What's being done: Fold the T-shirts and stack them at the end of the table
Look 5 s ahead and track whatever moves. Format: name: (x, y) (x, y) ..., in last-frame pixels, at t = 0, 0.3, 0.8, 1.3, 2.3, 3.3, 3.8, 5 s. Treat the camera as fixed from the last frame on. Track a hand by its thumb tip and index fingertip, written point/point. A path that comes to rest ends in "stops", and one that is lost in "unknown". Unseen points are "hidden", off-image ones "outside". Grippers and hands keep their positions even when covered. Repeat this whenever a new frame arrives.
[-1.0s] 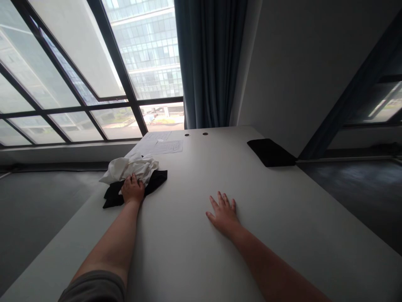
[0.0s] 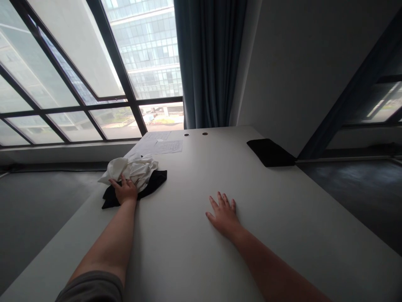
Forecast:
white T-shirt: (130, 169) (130, 169) (131, 169) (135, 173) (159, 179) (159, 176) (185, 186) (204, 184)
left hand: (130, 181)/(122, 174) (130, 180)/(118, 177) (135, 182)/(126, 175) (159, 190)/(153, 177) (175, 196)/(169, 184) (169, 187)/(170, 182) (200, 210)/(203, 208) (184, 198)/(182, 183)

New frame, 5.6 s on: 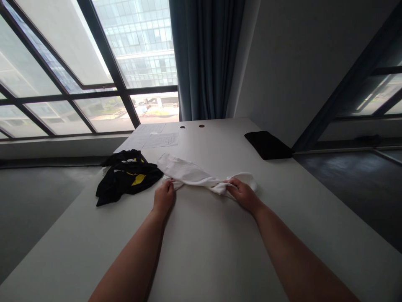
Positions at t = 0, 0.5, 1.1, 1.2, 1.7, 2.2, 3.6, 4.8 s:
white T-shirt: (202, 177) (208, 182) (211, 181) (210, 181) (210, 187) (213, 188) (225, 226) (233, 228)
left hand: (172, 184)/(174, 181) (151, 180)/(153, 178) (181, 190)/(183, 182) (180, 187)/(182, 184) (173, 184)/(174, 188) (191, 207)/(191, 185) (200, 246)/(201, 225) (174, 231)/(176, 224)

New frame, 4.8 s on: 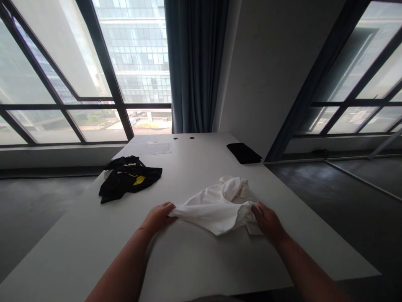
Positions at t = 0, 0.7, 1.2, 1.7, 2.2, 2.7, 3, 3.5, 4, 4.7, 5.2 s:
white T-shirt: (219, 208) (235, 196) (226, 205) (222, 210) (222, 209) (225, 208) (225, 209) (226, 212) (222, 210) stops
left hand: (173, 217)/(175, 212) (144, 184)/(147, 178) unknown
right hand: (250, 207)/(253, 215) (334, 171)/(313, 170) unknown

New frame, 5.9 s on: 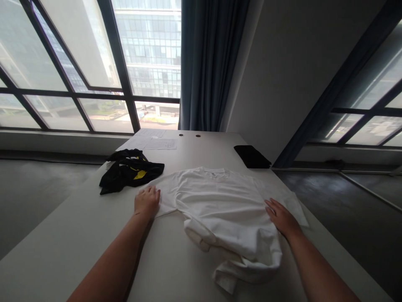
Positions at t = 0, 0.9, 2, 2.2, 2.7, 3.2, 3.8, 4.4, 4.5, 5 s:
white T-shirt: (223, 216) (222, 215) (221, 197) (222, 196) (225, 195) (222, 201) (220, 217) (221, 217) (222, 218) (225, 218)
left hand: (159, 193)/(157, 188) (184, 206)/(186, 197) (180, 191)/(178, 191) (189, 212)/(187, 207) (193, 211)/(193, 212) (178, 209)/(177, 212) (163, 220)/(163, 221) (195, 221)/(194, 207) (197, 217)/(197, 208) (175, 211)/(178, 214)
right hand: (269, 207)/(265, 201) (264, 210)/(259, 203) (261, 202)/(255, 197) (250, 230)/(243, 223) (234, 241)/(231, 244) (280, 228)/(274, 226) (287, 249)/(282, 252) (251, 211)/(254, 202) (252, 208)/(256, 200) (261, 204)/(261, 197)

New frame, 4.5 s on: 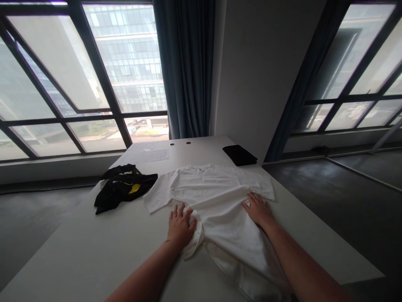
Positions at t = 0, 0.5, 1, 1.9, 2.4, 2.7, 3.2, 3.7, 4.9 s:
white T-shirt: (219, 218) (218, 217) (217, 220) (216, 234) (208, 226) (209, 225) (210, 226) (210, 224) (213, 223)
left hand: (192, 221)/(192, 212) (169, 217)/(173, 219) (183, 264)/(191, 248) (136, 251)/(139, 263) unknown
right hand: (244, 203)/(247, 195) (252, 199)/(252, 192) (254, 206)/(249, 201) (269, 271)/(265, 272) (240, 206)/(240, 196) (245, 208)/(245, 197) (249, 213)/(247, 202) stops

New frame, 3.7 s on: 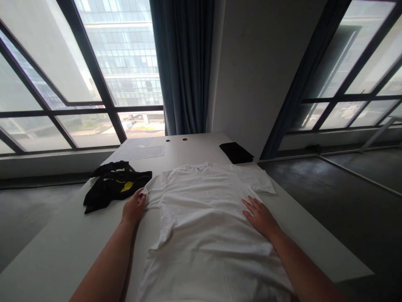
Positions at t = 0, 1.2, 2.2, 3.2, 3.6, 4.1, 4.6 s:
left hand: (146, 196)/(145, 190) (182, 184)/(179, 177) (170, 181)/(166, 175) (160, 204)/(159, 195) (172, 243)/(171, 226) (161, 255)/(165, 234) (154, 264)/(161, 244)
right hand: (244, 211)/(242, 201) (244, 211)/(242, 201) (226, 200)/(226, 190) (221, 200)/(222, 190) (204, 222)/(203, 207) (237, 238)/(237, 221) (237, 274)/(229, 250)

